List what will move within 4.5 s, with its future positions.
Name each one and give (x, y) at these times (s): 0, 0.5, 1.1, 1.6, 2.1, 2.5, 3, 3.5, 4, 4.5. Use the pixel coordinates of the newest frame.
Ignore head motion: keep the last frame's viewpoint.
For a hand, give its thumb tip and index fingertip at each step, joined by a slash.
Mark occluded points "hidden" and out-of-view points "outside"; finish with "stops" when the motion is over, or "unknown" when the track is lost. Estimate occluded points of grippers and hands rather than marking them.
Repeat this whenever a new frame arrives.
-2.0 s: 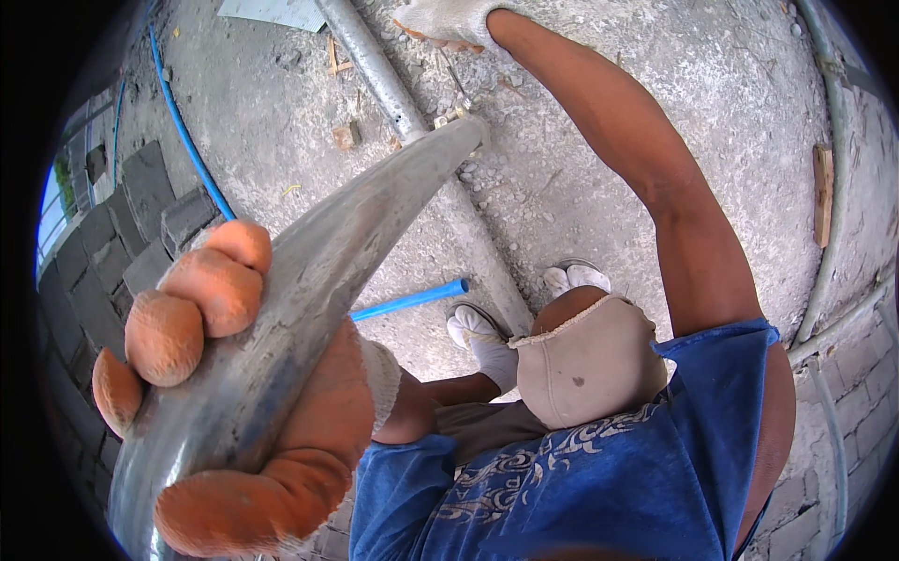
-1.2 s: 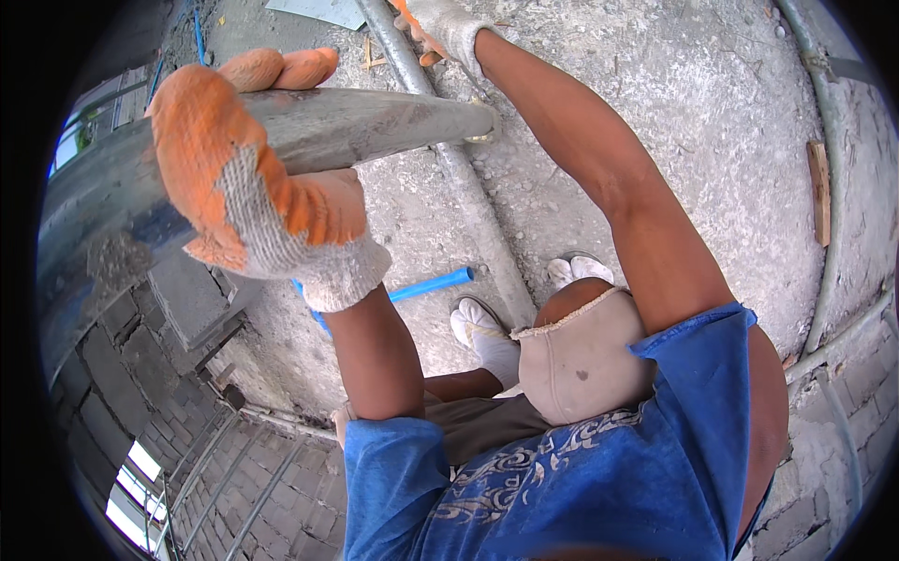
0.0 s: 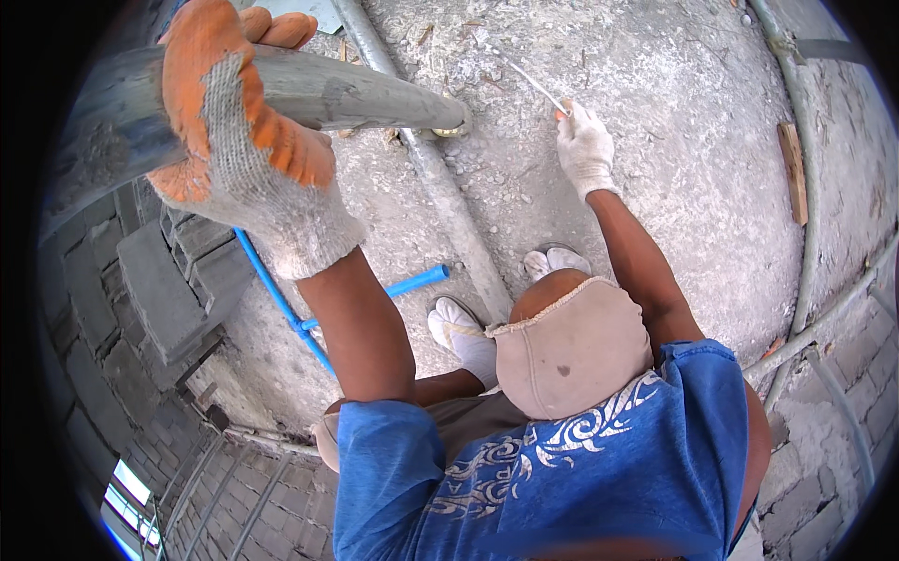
silver metal wrench: (538, 88) (549, 33) (466, 53) (442, 57) (439, 51) (435, 51) (536, 100) (470, 50) (446, 74) (484, 118)
left hand: (171, 89)/(194, 45) (150, 176)/(212, 44) (136, 152)/(165, 62) (143, 149)/(173, 82) (196, 107)/(185, 70) (259, 77)/(213, 33) (141, 180)/(204, 44) (213, 104)/(205, 52) (123, 174)/(198, 43) (139, 140)/(206, 44)
right hand: (559, 113)/(564, 101) (523, 33)/(531, 31) (451, 42)/(463, 38) (429, 29)/(436, 36) (416, 29)/(420, 37) (427, 66)/(449, 67) (523, 90)/(516, 80) (461, 41)/(455, 30) (402, 33)/(412, 33) (468, 117)/(455, 103)

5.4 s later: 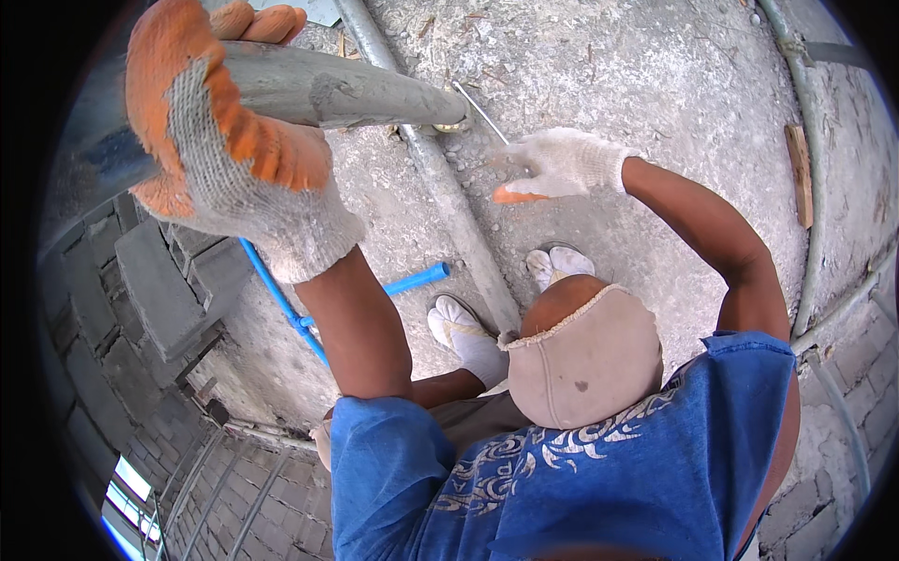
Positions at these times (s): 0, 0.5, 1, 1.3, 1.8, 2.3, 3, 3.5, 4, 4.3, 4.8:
silver metal wrench: (485, 116) (493, 120) (490, 116) (492, 121) (490, 119) (489, 121) (491, 121) (490, 118) (489, 120) (479, 128) (522, 126)
left hand: (124, 182)/(196, 31) (121, 197)/(195, 38) (122, 171)/(185, 32) (167, 97)/(195, 35) (156, 102)/(205, 16) (156, 107)/(210, 19) (182, 60)/(185, 19) (116, 153)/outside (154, 118)/(205, 32) (134, 160)/(206, 17) (152, 130)/(208, 24)
right hand: (511, 192)/(504, 148) (515, 160)/(515, 136) (512, 156)/(511, 130) (513, 162)/(511, 135) (504, 154)/(524, 159) (507, 154)/(514, 140) (503, 147)/(519, 153) (499, 153)/(512, 161) (493, 141)/(513, 130) (466, 161)/(474, 163) (543, 136)/(512, 107)

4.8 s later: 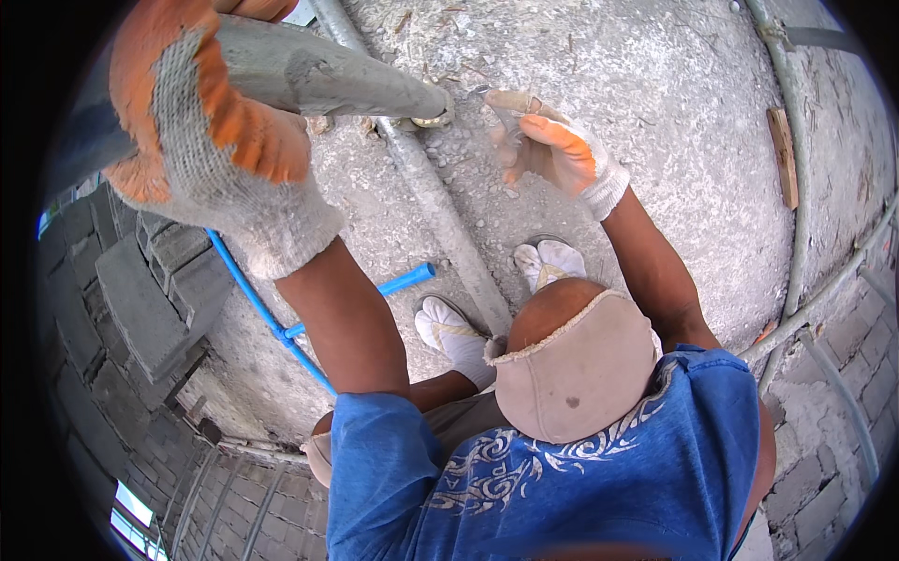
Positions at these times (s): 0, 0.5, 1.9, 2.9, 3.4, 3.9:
silver metal wrench: (506, 116) (496, 28) (411, 46) (512, 116) (448, 39) (406, 41)
left hand: (119, 124)/(183, 16) (103, 198)/(182, 25) (107, 181)/(164, 33) (109, 120)/(184, 30) (110, 121)/(182, 27) (112, 130)/(191, 21)
right hand: (528, 124)/(494, 97) (476, 34)/(486, 45) (383, 30)/(411, 35) (486, 107)/(482, 95) (433, 22)/(440, 39) (387, 43)/(405, 37)

